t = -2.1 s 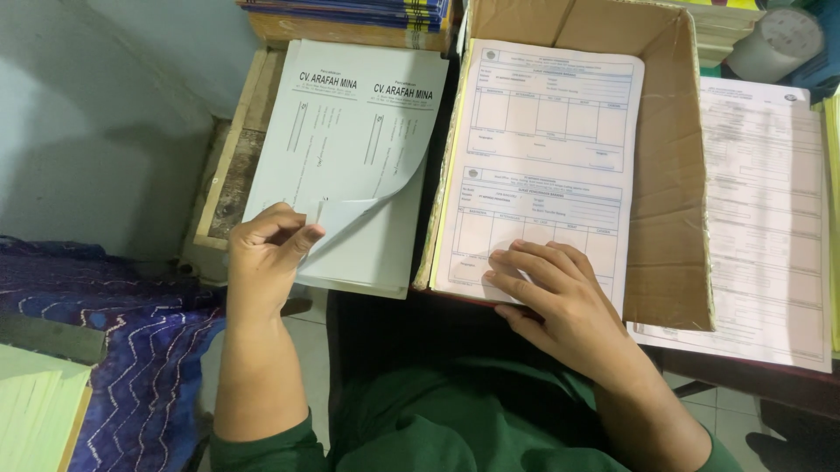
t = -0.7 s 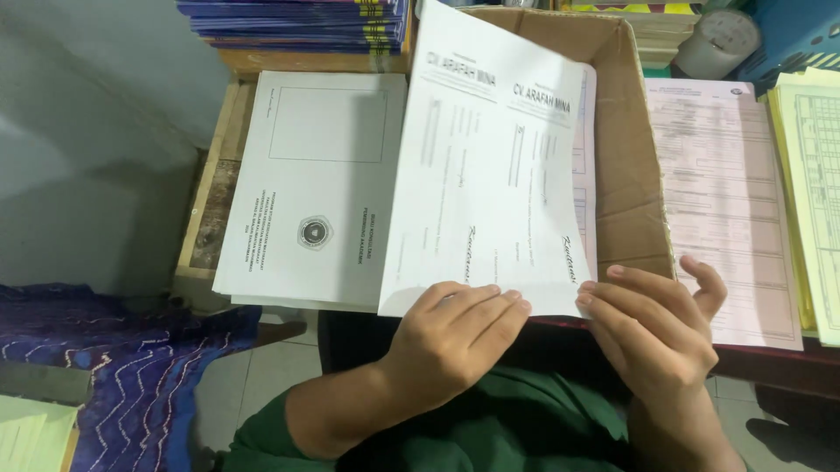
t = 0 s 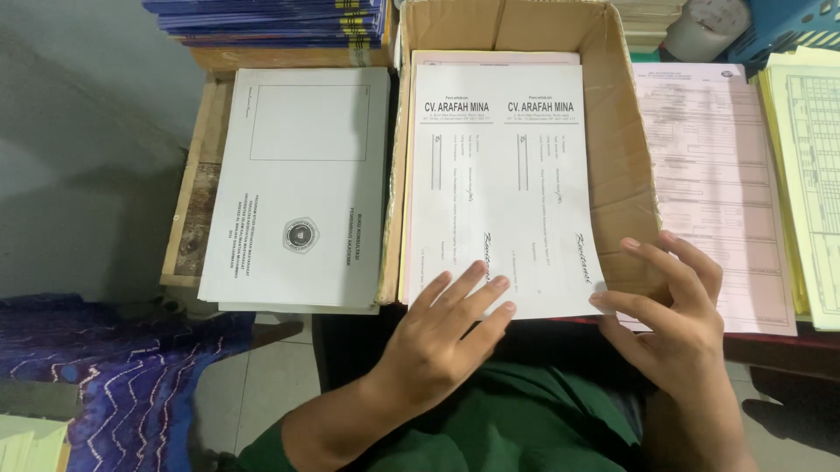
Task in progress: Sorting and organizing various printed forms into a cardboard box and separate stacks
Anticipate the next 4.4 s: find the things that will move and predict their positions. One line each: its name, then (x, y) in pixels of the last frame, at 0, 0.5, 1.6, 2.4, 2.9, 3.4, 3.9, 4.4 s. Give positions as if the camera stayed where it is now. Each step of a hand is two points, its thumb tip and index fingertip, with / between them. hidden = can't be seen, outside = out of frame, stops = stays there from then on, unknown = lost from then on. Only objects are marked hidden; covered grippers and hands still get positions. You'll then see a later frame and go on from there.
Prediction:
yellow form with grid table: (810, 190) (810, 190) (810, 190) (810, 190) (810, 190) (810, 190) (810, 190) outside
left hand: (497, 319)/(506, 303) (518, 342)/(502, 280) (453, 319)/(374, 234) (453, 308)/(394, 233) (456, 318)/(395, 234) (457, 322)/(395, 236) stops
right hand: (605, 298)/(598, 303) (604, 324)/(622, 290) (586, 329)/(695, 249) (780, 248)/outside (801, 244)/(839, 221) (806, 251)/(825, 238) (797, 285)/(817, 237) outside

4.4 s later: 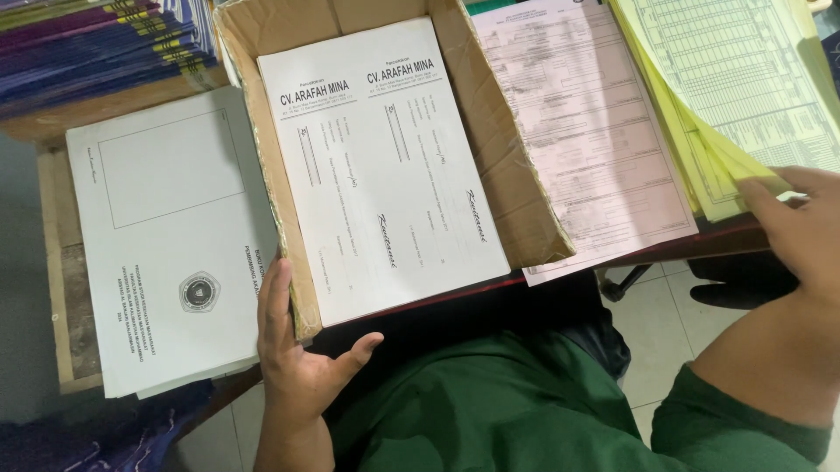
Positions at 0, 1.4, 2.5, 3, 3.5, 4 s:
yellow form with grid table: (742, 72) (349, 191) (387, 178) (381, 165) (302, 74) (302, 74)
left hand: (377, 335)/(282, 269) (325, 297)/(327, 318) (429, 315)/(440, 282) (436, 318)/(423, 271) (431, 312)/(416, 269) (431, 312)/(414, 270)
right hand: (742, 179)/(753, 176) (448, 296)/(438, 291) (576, 270)/(560, 220) (605, 258)/(582, 247) (601, 262)/(585, 247) (605, 232)/(595, 224)

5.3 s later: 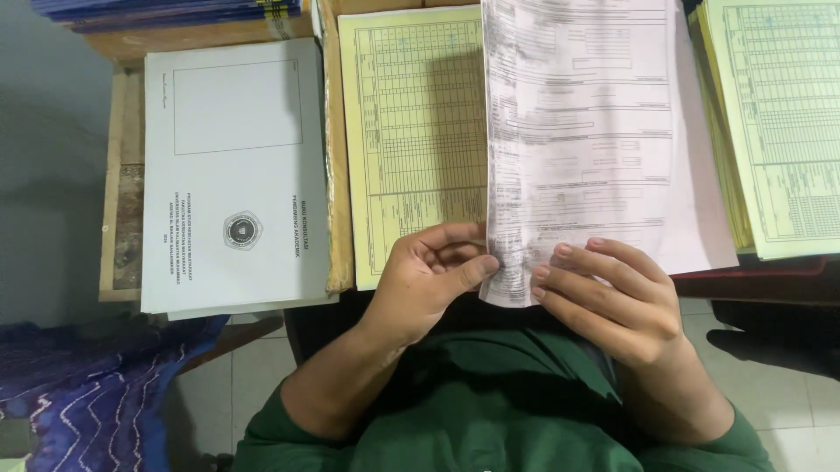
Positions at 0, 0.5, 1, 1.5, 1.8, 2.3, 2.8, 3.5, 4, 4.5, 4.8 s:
pink form with ink smudges: (580, 142) (506, 150) (474, 188) (442, 191) (440, 175) (436, 167) (427, 161) (427, 154) (434, 154) (430, 145) (436, 147)
left hand: (495, 263)/(491, 231) (450, 292)/(448, 283) (434, 309)/(450, 333) (368, 317)/(399, 377) (451, 385)/(424, 385) (463, 292)/(473, 277) (467, 286)/(460, 282) (386, 321)/(362, 323) (453, 290)/(451, 272) (407, 272)/(410, 273) (439, 319)/(437, 306)
right hand: (545, 294)/(539, 301) (568, 256)/(561, 256) (575, 261)/(576, 263) (552, 286)/(544, 279) (517, 276)/(521, 282) (521, 276)/(517, 271) (594, 281)/(622, 239) (587, 274)/(652, 208) (597, 286)/(639, 270) (601, 274)/(648, 253) (601, 280)/(656, 238)

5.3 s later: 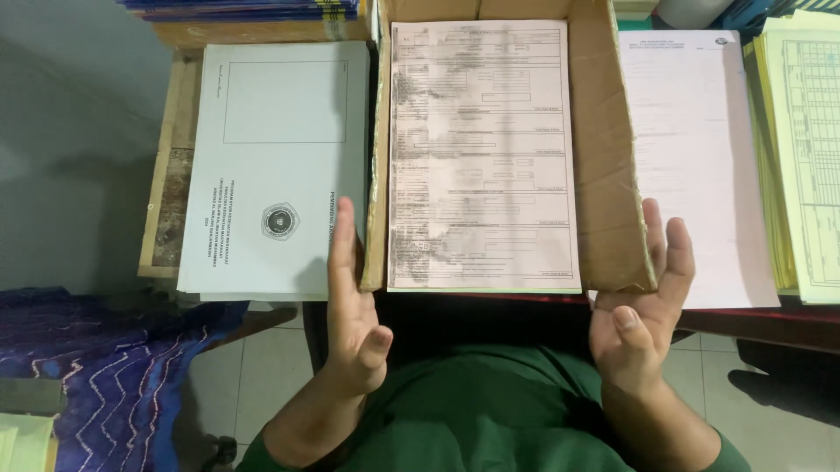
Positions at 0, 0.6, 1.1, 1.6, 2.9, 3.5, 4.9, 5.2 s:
white cover sheet with emblem: (278, 167) (278, 167) (278, 167) (263, 166) (485, 161) stops
left hand: (392, 342)/(360, 213) (365, 283)/(310, 207) (347, 295)/(337, 236) (223, 248)/(223, 243) (494, 294)/(499, 282) (486, 296)/(482, 256) (443, 312)/(357, 233) (430, 292)/(361, 227)
right hand: (614, 315)/(671, 223) (675, 309)/(737, 243) (668, 306)/(724, 238) (674, 302)/(734, 246) (608, 284)/(601, 259) (662, 298)/(721, 243) (543, 309)/(704, 258) (543, 290)/(707, 260)

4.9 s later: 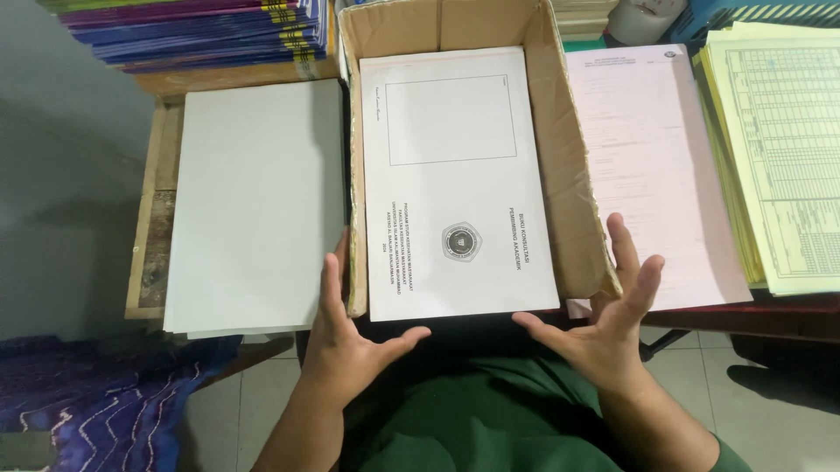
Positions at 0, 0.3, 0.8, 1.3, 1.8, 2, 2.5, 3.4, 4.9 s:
pale yellow-green form with grid table: (782, 161) (782, 161) (782, 161) (782, 161) (782, 161) (782, 161) (782, 161) (782, 161) (832, 169)
left hand: (424, 329)/(327, 259) (410, 311)/(335, 252) (411, 314)/(359, 261) (410, 312)/(365, 260) (410, 313)/(364, 262) (409, 314)/(364, 262) (407, 312)/(365, 262) (405, 312)/(358, 262) (399, 311)/(356, 266)
right hand: (520, 318)/(654, 258) (519, 300)/(659, 259) (722, 231)/(791, 178) (732, 169)/(799, 132) (728, 179)/(784, 143) (724, 185)/(784, 141) (739, 177)/(779, 144) (783, 285)/(811, 210) (771, 286)/(761, 259)

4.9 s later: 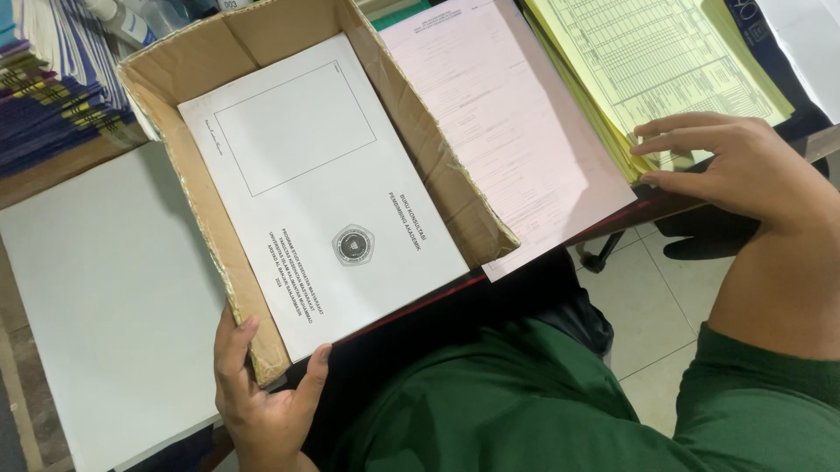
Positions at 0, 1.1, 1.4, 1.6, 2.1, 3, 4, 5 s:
pale yellow-green form with grid table: (659, 55) (657, 51) (661, 51) (665, 47) (664, 44) (687, 7) (598, 105) (563, 90)
yellow form with small logo: hidden hidden hidden hidden hidden (658, 51) (502, 101) (304, 234)
left hand: (322, 348)/(250, 325) (315, 348)/(248, 325) (313, 349)/(247, 325) (313, 349)/(246, 326) (312, 348)/(245, 326) (314, 348)/(246, 324) (316, 352)/(250, 320) (296, 384)/(294, 366)
right hand: (647, 180)/(632, 159) (664, 165)/(672, 142) (660, 165)/(674, 144) (658, 152)/(675, 137) (636, 176)/(634, 145) (722, 88)/(718, 90) (465, 241)/(469, 234) (357, 383)/(333, 361)

